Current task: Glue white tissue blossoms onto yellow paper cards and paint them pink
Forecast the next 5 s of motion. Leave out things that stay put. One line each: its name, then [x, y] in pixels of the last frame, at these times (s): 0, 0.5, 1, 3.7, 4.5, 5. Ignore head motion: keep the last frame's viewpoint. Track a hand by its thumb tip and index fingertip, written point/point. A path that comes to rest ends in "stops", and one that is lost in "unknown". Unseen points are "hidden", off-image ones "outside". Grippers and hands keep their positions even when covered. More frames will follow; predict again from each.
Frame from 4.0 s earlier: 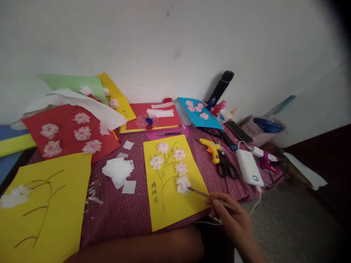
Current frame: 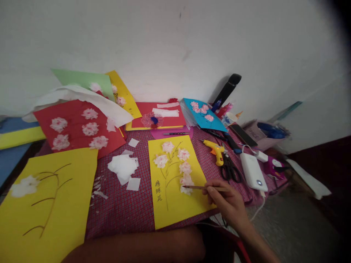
thin wooden paintbrush: [206, 188] [208, 195] [210, 194] [162, 128] [206, 166] [214, 198]
right hand: [208, 187]/[204, 187] [211, 195]/[207, 194] [214, 193]/[211, 192] [164, 128]/[162, 127] [212, 164]/[210, 163] [218, 197]/[214, 195]

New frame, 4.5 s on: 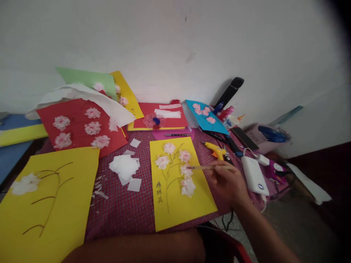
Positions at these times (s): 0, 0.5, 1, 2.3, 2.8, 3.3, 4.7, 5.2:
thin wooden paintbrush: [208, 168] [215, 201] [218, 199] [220, 191] [215, 188] [214, 190] [219, 201] [218, 198]
right hand: [215, 167]/[212, 165] [219, 200]/[215, 198] [223, 199]/[219, 197] [224, 192]/[220, 189] [217, 188]/[212, 186] [216, 193]/[212, 189] [221, 207]/[216, 201] [219, 203]/[213, 198]

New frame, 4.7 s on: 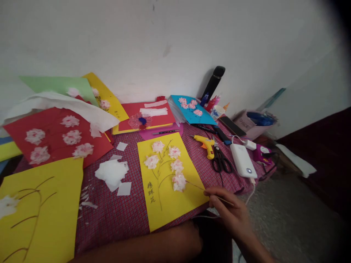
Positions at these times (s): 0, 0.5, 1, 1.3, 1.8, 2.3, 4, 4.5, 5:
thin wooden paintbrush: [209, 192] [207, 190] [206, 184] [206, 182] [207, 184] [206, 185] [151, 127] [156, 126] [208, 182]
right hand: [211, 197]/[206, 192] [208, 194]/[203, 189] [208, 184]/[205, 182] [208, 182]/[205, 180] [207, 186]/[207, 184] [207, 184]/[204, 184] [151, 126]/[152, 127] [161, 124]/[162, 125] [210, 182]/[206, 181]

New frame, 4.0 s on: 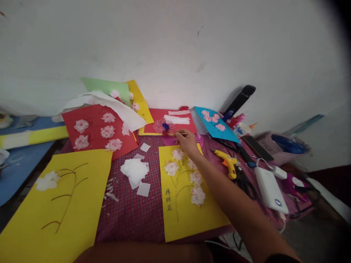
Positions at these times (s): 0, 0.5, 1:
thin wooden paintbrush: [175, 134] [182, 134] [230, 203]
right hand: [176, 133]/[176, 134] [189, 133]/[189, 134] [233, 204]/[228, 202]

